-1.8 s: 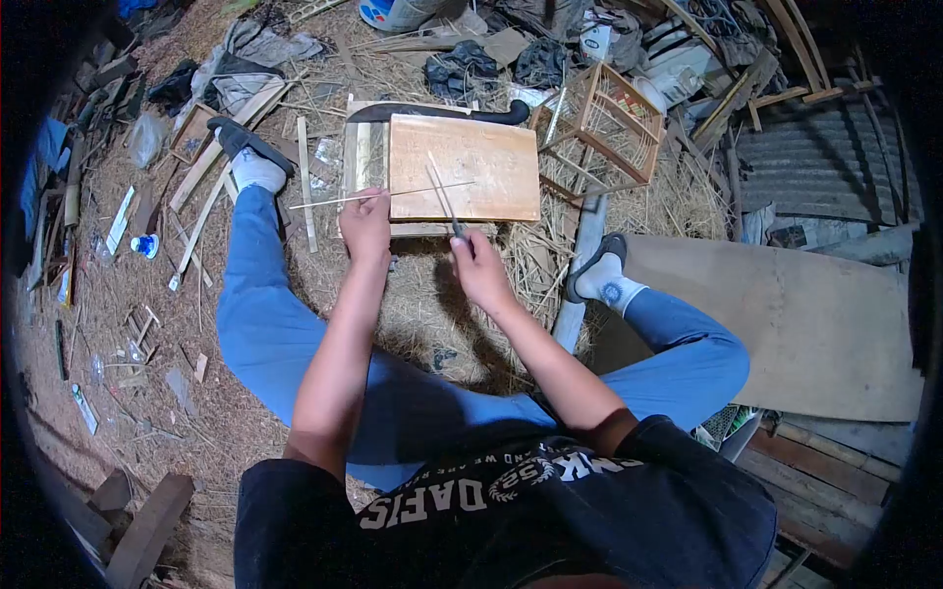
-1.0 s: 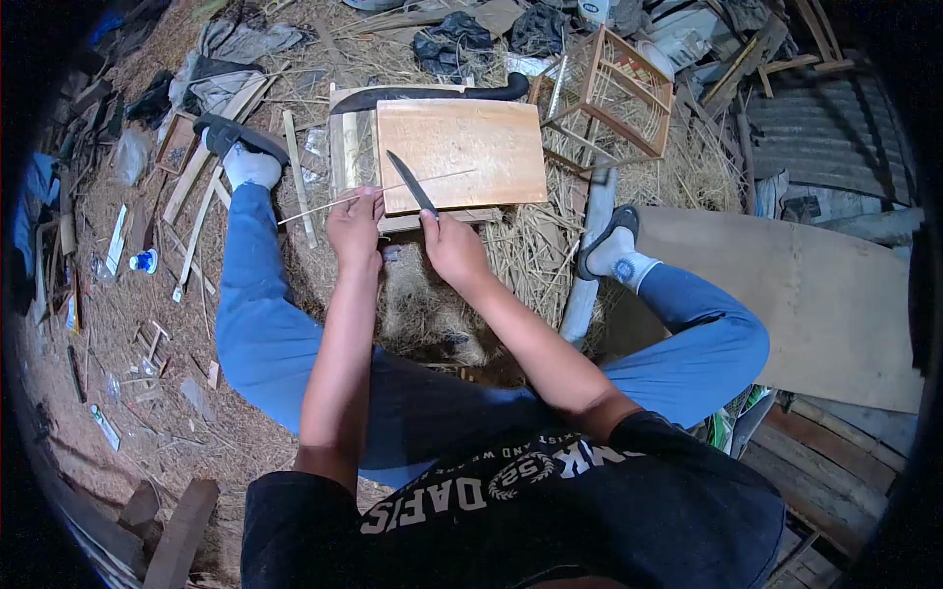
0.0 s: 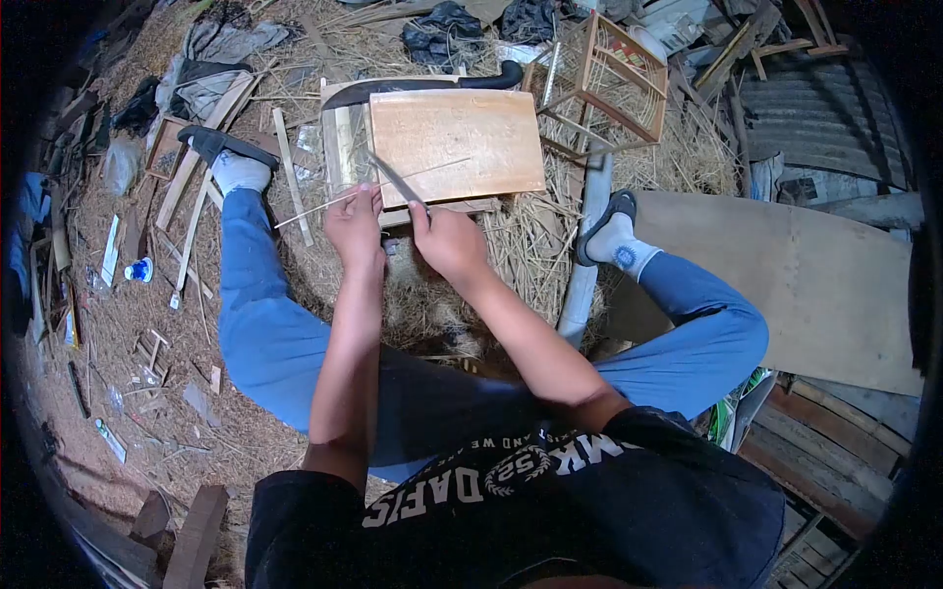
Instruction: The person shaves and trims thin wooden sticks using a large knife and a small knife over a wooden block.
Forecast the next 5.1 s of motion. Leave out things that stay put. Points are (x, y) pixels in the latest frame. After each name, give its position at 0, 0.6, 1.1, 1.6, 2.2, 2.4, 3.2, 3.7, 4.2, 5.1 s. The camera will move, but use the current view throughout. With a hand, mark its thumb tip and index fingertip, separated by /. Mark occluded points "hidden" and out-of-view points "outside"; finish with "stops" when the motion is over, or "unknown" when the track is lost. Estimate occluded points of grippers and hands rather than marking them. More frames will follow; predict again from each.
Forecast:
small knife with black handle: (407, 193) (405, 195) (416, 191) (455, 179) (450, 179) (422, 188) (418, 182) (414, 185) (500, 170) (409, 198)
right hand: (418, 206)/(432, 235) (417, 211)/(433, 235) (433, 206)/(445, 233) (465, 196)/(476, 225) (461, 195)/(467, 226) (436, 203)/(449, 229) (429, 198)/(447, 226) (426, 201)/(443, 225) (505, 183)/(510, 213) (421, 215)/(435, 239)

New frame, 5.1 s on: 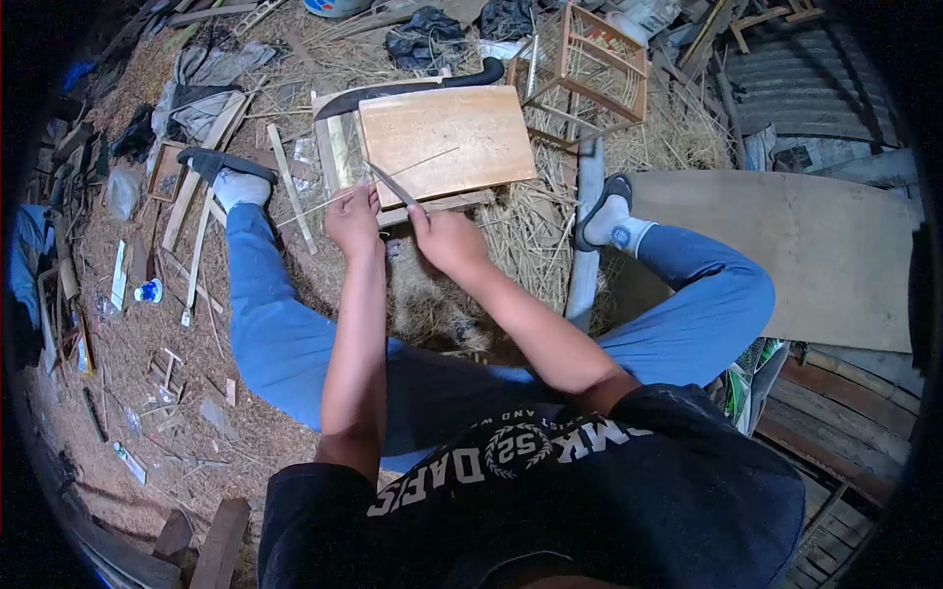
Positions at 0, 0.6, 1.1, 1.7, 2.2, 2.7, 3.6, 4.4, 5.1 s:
small knife with black handle: (404, 196) (407, 191) (453, 173) (440, 187) (455, 182) (493, 149) (438, 152) (419, 143) (433, 191)
thin wooden stick: (367, 184) (366, 185) (366, 184) (370, 183) (405, 175) (464, 62) (418, 114) (405, 119) (385, 132)
left hand: (360, 183)/(363, 184) (360, 181)/(363, 182) (359, 184)/(359, 184) (362, 179)/(364, 183) (386, 171)/(383, 178) (487, 59)/(455, 66) (430, 108)/(411, 116) (416, 126)/(408, 124) (407, 139)/(401, 139)
right hand: (416, 210)/(433, 233) (420, 204)/(440, 228) (462, 187)/(469, 216) (455, 201)/(470, 222) (476, 204)/(477, 222) (514, 184)/(503, 221) (449, 177)/(447, 191) (429, 178)/(434, 187) (437, 215)/(442, 217)

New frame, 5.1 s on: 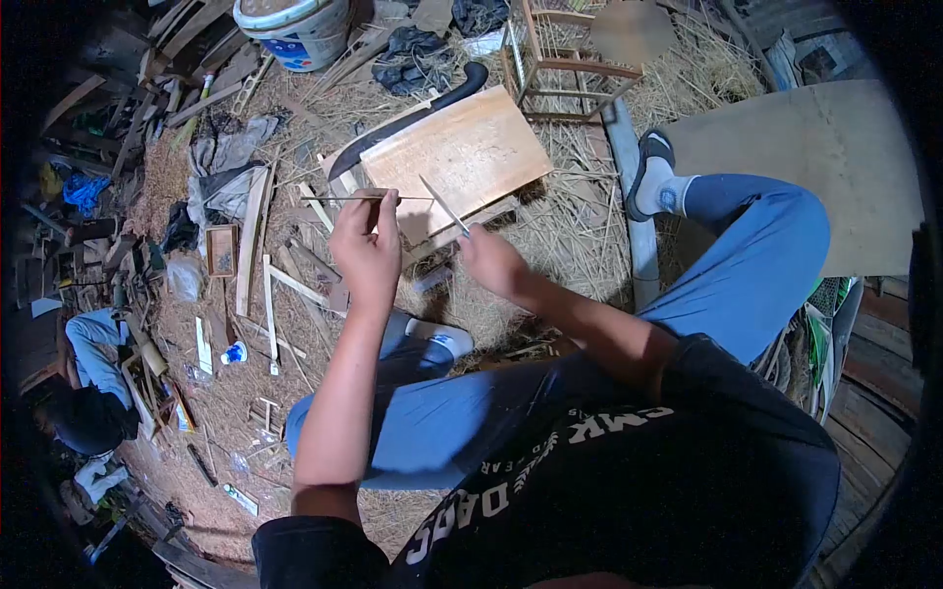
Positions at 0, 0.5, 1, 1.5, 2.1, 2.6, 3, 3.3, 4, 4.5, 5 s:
small knife with black handle: (452, 216) (482, 134) (583, 108) (565, 135) (539, 151) (533, 160) (499, 180) (499, 186) (505, 185) (517, 180) (517, 184)
thin wooden stick: (371, 197) (346, 178) (407, 144) (440, 205) (456, 207) stops
left hand: (392, 197)/(388, 198) (333, 175)/(336, 175) (328, 155)/(334, 151) (373, 213)/(370, 214) (398, 231)/(393, 236) (404, 233)/(398, 241) (406, 231)/(402, 242) stops
right hand: (462, 239)/(469, 238) (469, 155)/(468, 175) (552, 133)/(562, 149) (544, 152)/(548, 168) (539, 167)/(545, 174) (537, 175)/(542, 183) (507, 196)/(512, 208) (502, 205)/(506, 218) (502, 199)/(505, 213) (517, 194)/(519, 208) (514, 197)/(515, 212)

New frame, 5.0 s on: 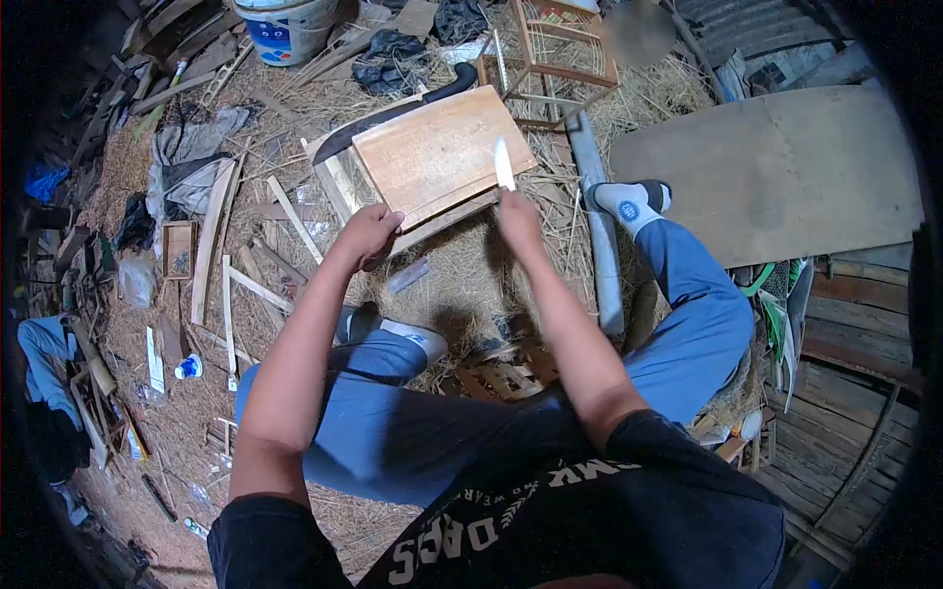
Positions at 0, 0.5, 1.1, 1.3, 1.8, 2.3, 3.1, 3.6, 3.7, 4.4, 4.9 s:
small knife with black handle: (505, 175) (514, 169) (502, 165) (516, 160) (491, 166) (462, 182) (506, 162) (489, 173) (485, 184) (500, 162) (483, 177)
right hand: (504, 187)/(501, 203) (513, 179)/(512, 198) (509, 176)/(506, 191) (517, 171)/(516, 189) (495, 178)/(496, 194) (470, 198)/(471, 206) (510, 174)/(507, 190) (493, 188)/(490, 203) (487, 200)/(485, 215) (506, 176)/(500, 192) (485, 190)/(484, 203)

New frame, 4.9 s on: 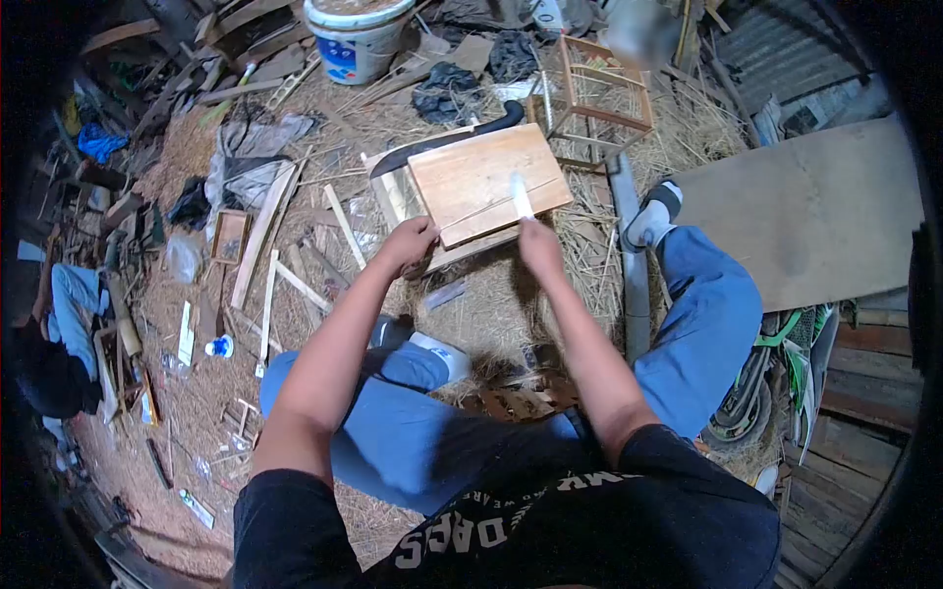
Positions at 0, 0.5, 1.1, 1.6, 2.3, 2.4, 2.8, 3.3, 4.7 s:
small knife with black handle: (523, 206) (461, 234) (588, 111) (596, 122) (671, 112) (694, 115) (721, 139) (712, 161) (691, 37)
thin wooden stick: (491, 206) (490, 204) (495, 144) (499, 140) (628, 94) (632, 105) (665, 186) (692, 251) (640, 190)
left hand: (439, 230)/(434, 239) (441, 227)/(432, 234) (435, 164)/(430, 177) (449, 128)/(439, 147) (638, 98)/(634, 96) (621, 79)/(623, 96) (675, 124)/(677, 141) (708, 197)/(710, 220) (639, 180)/(646, 205)
right hand: (524, 218)/(523, 231) (469, 244)/(472, 259) (587, 140)/(587, 147) (591, 160)/(600, 167) (652, 153)/(643, 159) (679, 147)/(663, 149) (740, 171)/(728, 136) (729, 206)/(740, 169) (704, 86)/(711, 49)

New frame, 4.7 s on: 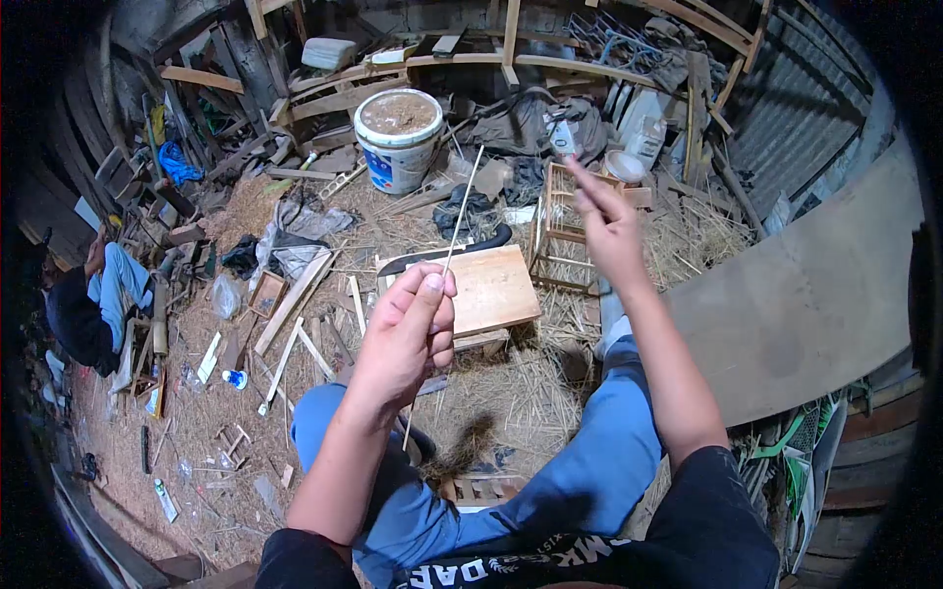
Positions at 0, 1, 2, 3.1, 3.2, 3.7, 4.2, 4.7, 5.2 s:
small knife with black handle: (564, 153) (456, 258) (595, 160) (546, 252) (541, 255) (623, 223) (609, 198) (517, 282) (560, 222)
thin wooden stick: (442, 280) (460, 272) (507, 289) (521, 293) (525, 295) (531, 288) (530, 288) (504, 302) (482, 291)
left hand: (438, 273)/(452, 290) (461, 271)/(468, 276) (508, 291)/(502, 298) (541, 265)/(549, 276) (544, 272)/(552, 279) (538, 273)/(547, 289) (538, 275)/(545, 291) (513, 298)/(519, 292) (495, 281)/(496, 289)
right hand: (586, 193)/(581, 158) (515, 274)/(476, 254) (575, 194)/(563, 200) (575, 257)/(575, 263) (566, 268)/(573, 269) (621, 227)/(619, 229) (609, 208)/(608, 214) (529, 296)/(548, 276) (564, 224)/(565, 228)

